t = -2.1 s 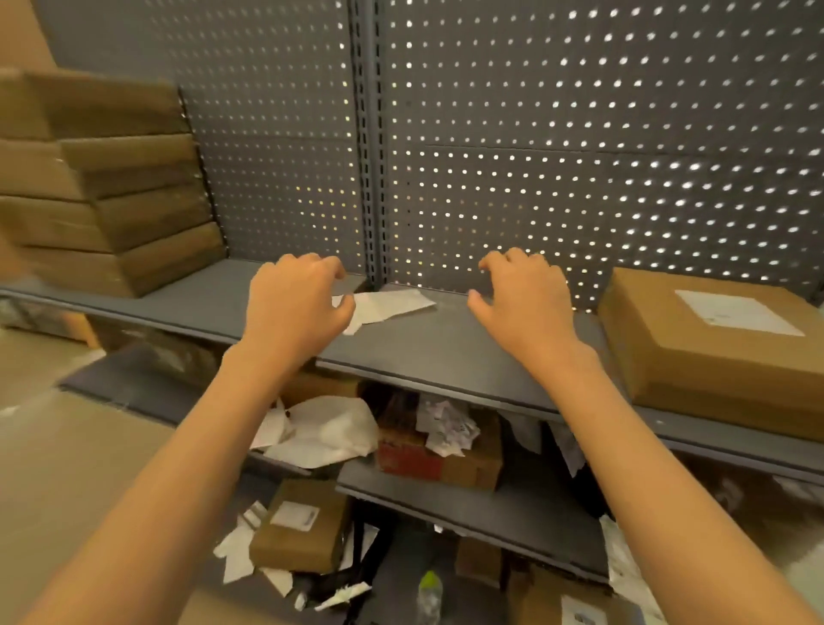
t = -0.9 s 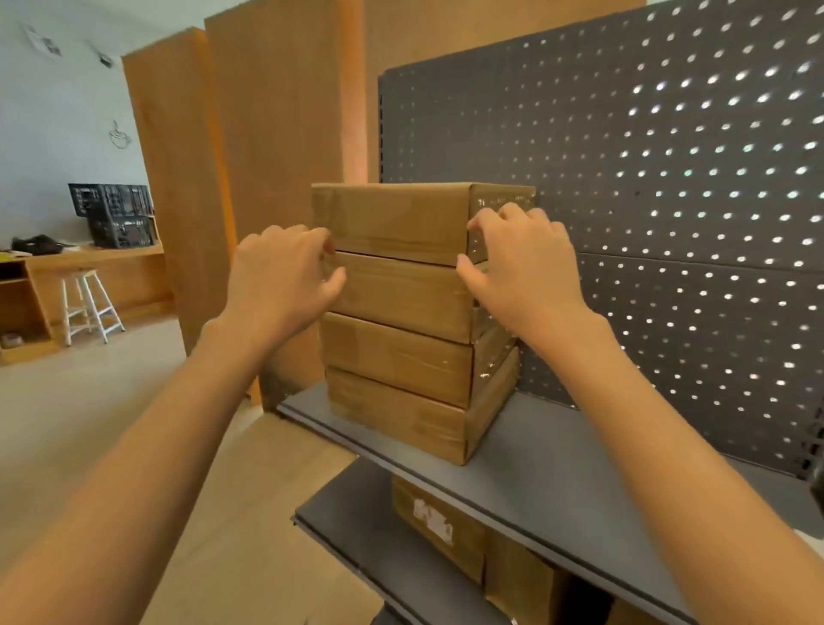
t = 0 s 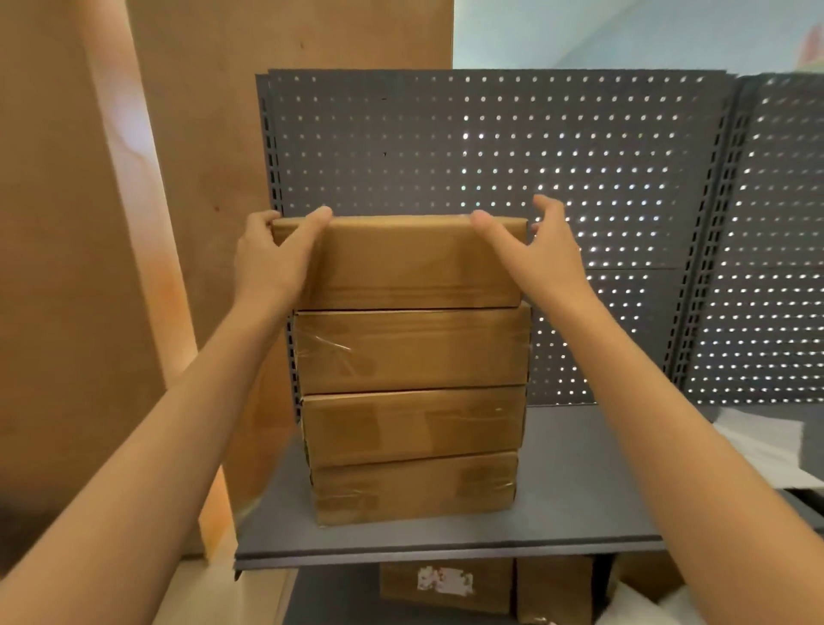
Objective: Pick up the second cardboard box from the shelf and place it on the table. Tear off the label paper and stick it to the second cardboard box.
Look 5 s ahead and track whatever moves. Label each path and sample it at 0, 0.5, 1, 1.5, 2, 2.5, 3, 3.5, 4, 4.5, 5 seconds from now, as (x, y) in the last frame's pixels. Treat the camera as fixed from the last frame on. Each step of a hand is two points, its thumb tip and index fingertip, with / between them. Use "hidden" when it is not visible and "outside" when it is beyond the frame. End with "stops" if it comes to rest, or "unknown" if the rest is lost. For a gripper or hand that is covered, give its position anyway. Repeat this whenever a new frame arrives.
brown cardboard box: (406, 262) (406, 262) (420, 217) (568, 224) (694, 286) (632, 390) (601, 430) (605, 428) (613, 429) (604, 429) (604, 429)
left hand: (324, 204)/(287, 209) (320, 203)/(311, 226) (319, 181)/(305, 192) (483, 196)/(454, 200) (673, 277)/(603, 275) (634, 387)/(564, 374) (577, 428)/(533, 415) (584, 427)/(541, 414) (602, 424)/(557, 394) (698, 414)/(674, 401) (779, 395)/(751, 382)
right hand: (477, 209)/(536, 188) (481, 202)/(517, 229) (512, 184)/(523, 200) (726, 202)/(728, 226) outside (772, 387)/(763, 390) (709, 430)/(708, 425) (710, 427)/(707, 421) (717, 423)/(720, 409) (791, 429)/(787, 410) (812, 421)/(800, 405)

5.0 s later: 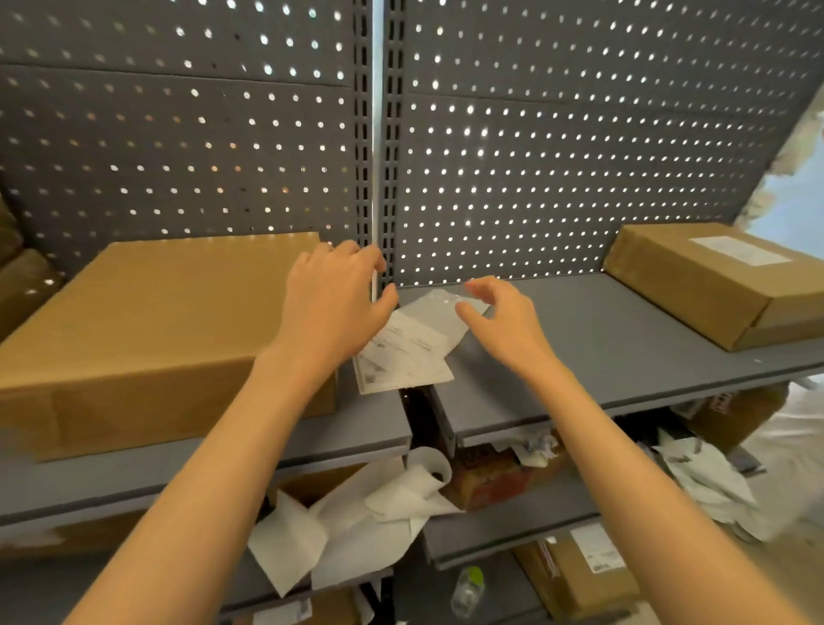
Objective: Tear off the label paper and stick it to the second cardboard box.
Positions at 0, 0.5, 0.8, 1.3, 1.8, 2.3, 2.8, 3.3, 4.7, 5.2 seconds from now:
printed white shipping label: (407, 345) (407, 345) (407, 345) (426, 330) (434, 290) (437, 295) (435, 294) (427, 285) (422, 281) (425, 262)
white label backing paper: (444, 313) (444, 313) (444, 313) (454, 309) (465, 304) (478, 298) (478, 294) (469, 273) (474, 298) (479, 297)
left hand: (395, 273)/(381, 255) (409, 292)/(397, 285) (403, 304)/(392, 294) (407, 299)/(398, 286) (409, 250)/(404, 249) (421, 244)/(416, 233) (413, 236)/(413, 236) (388, 229)/(395, 230) (383, 227)/(387, 230) (373, 218)/(377, 220)
right hand: (460, 302)/(464, 283) (419, 306)/(419, 286) (407, 327)/(409, 303) (423, 300)/(418, 292) (429, 258)/(428, 234) (429, 252)/(425, 258) (446, 230)/(424, 234) (465, 268)/(445, 238) (461, 251)/(455, 267) (468, 260)/(463, 274)

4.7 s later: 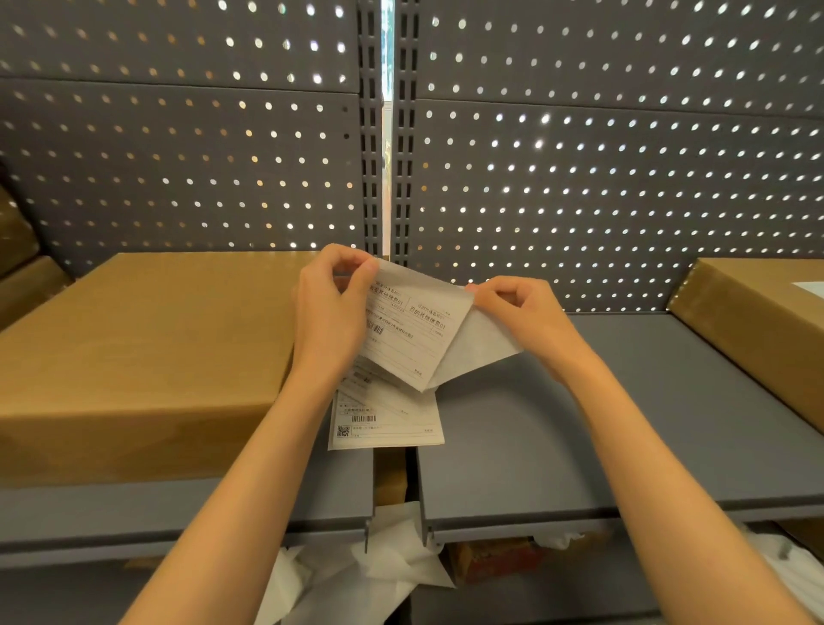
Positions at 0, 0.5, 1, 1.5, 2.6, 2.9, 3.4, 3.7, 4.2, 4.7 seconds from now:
printed white shipping label: (412, 323) (414, 302) (408, 277) (401, 278) (390, 275) (389, 271) (263, 270) (150, 249) (132, 273) (161, 308)
white label backing paper: (479, 345) (488, 344) (490, 339) (500, 345) (472, 341) (460, 363) stops
left hand: (370, 257)/(376, 259) (357, 246)/(363, 249) (341, 240)/(348, 241) (336, 237)/(339, 241) (326, 222)/(331, 225) (317, 215)/(326, 219) (170, 209)/(187, 210) (93, 218)/(94, 199) (102, 249)/(94, 237) (139, 281)/(137, 271)
right hand: (468, 288)/(461, 306) (479, 297)/(472, 313) (497, 311)/(491, 323) (516, 315)/(513, 333) (516, 314)/(505, 316) (498, 279)/(487, 276) (317, 240)/(327, 237) (219, 222)/(230, 222) (197, 248)/(213, 240) (218, 280)/(227, 277)

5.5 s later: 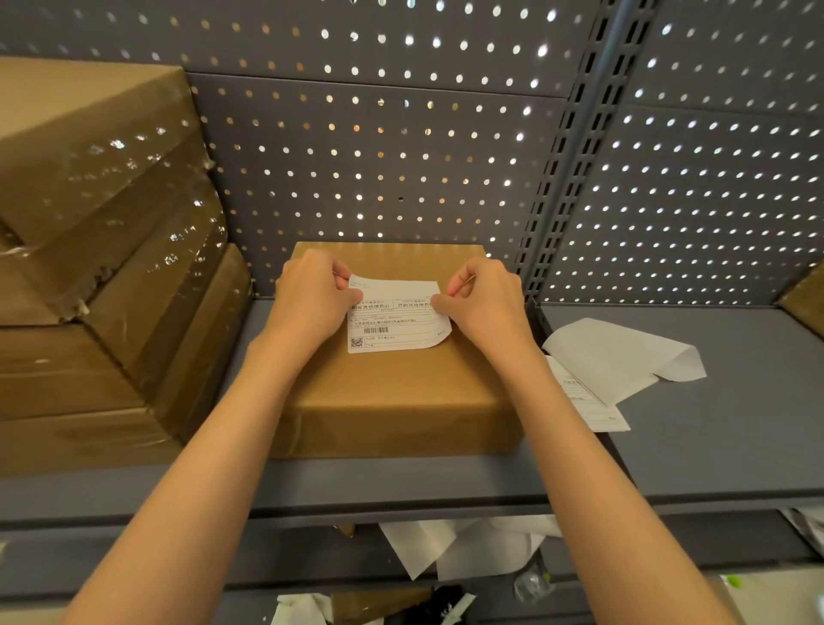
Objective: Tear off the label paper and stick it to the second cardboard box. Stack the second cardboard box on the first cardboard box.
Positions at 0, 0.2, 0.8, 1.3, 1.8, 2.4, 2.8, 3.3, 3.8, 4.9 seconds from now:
brown cardboard box: (391, 348) (391, 348) (391, 348) (391, 348) (391, 348) (391, 348) (391, 348) (391, 348) (390, 350) (413, 309)
printed white shipping label: (397, 314) (397, 316) (401, 317) (396, 317) (392, 318) (394, 321) (394, 321) (394, 321) (394, 321) (423, 299)
left hand: (358, 285)/(348, 274) (356, 286)/(347, 281) (366, 266)/(357, 253) (386, 303)/(388, 274) (364, 301)/(360, 268) (342, 329)/(345, 289) (378, 357)/(386, 304) (338, 375)/(342, 313) (289, 345)/(253, 297) (294, 370)/(280, 313)
right hand: (441, 298)/(448, 299) (438, 297)/(445, 295) (441, 260)/(442, 290) (384, 296)/(381, 279) (411, 296)/(418, 270) (433, 325)/(439, 299) (373, 365)/(381, 315) (455, 362)/(450, 319) (490, 343)/(523, 303) (536, 370)/(557, 332)

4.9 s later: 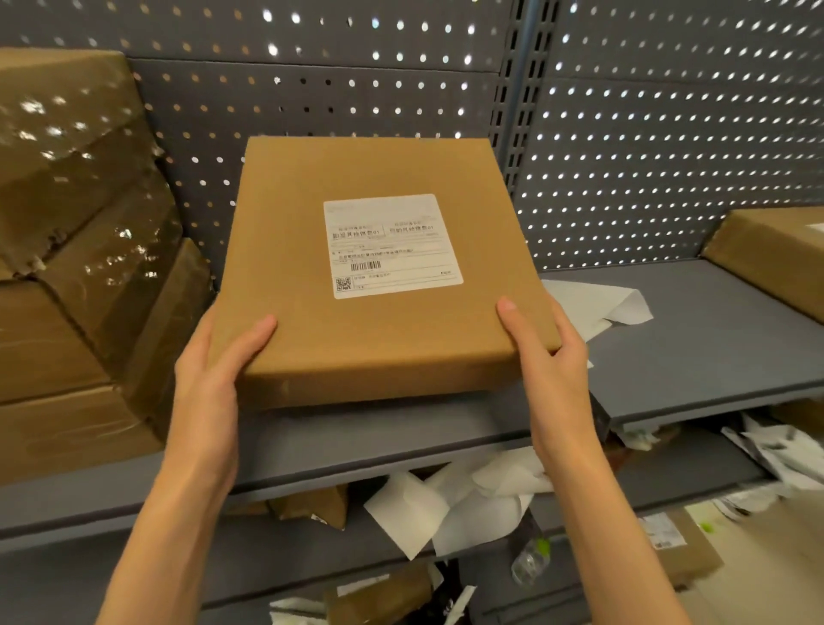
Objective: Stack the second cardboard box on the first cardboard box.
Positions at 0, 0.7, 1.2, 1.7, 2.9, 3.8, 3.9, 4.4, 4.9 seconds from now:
brown cardboard box: (382, 264) (673, 244) outside outside outside outside outside outside outside
printed white shipping label: (391, 245) (702, 238) outside outside outside outside outside outside outside
left hand: (272, 319)/(251, 280) (535, 298)/(504, 241) outside outside outside outside outside outside outside
right hand: (504, 301)/(517, 271) outside outside outside outside outside outside outside outside

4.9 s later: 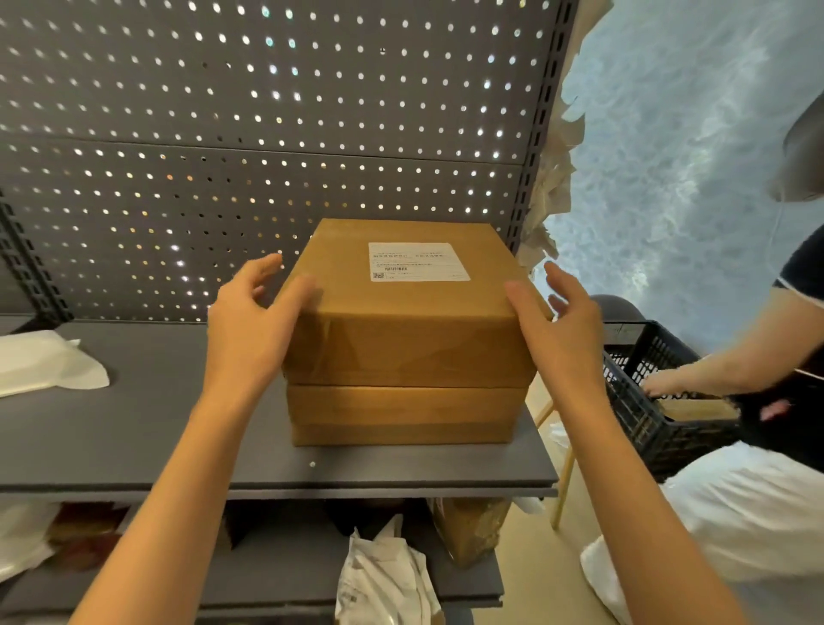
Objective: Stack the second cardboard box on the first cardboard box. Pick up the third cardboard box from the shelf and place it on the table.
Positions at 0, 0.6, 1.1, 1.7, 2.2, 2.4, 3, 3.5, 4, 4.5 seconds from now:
left hand: (314, 271)/(281, 243) (27, 368)/outside outside outside outside outside outside outside outside outside
right hand: (513, 277)/(547, 254) (235, 336)/(249, 312) outside outside outside outside outside outside outside outside

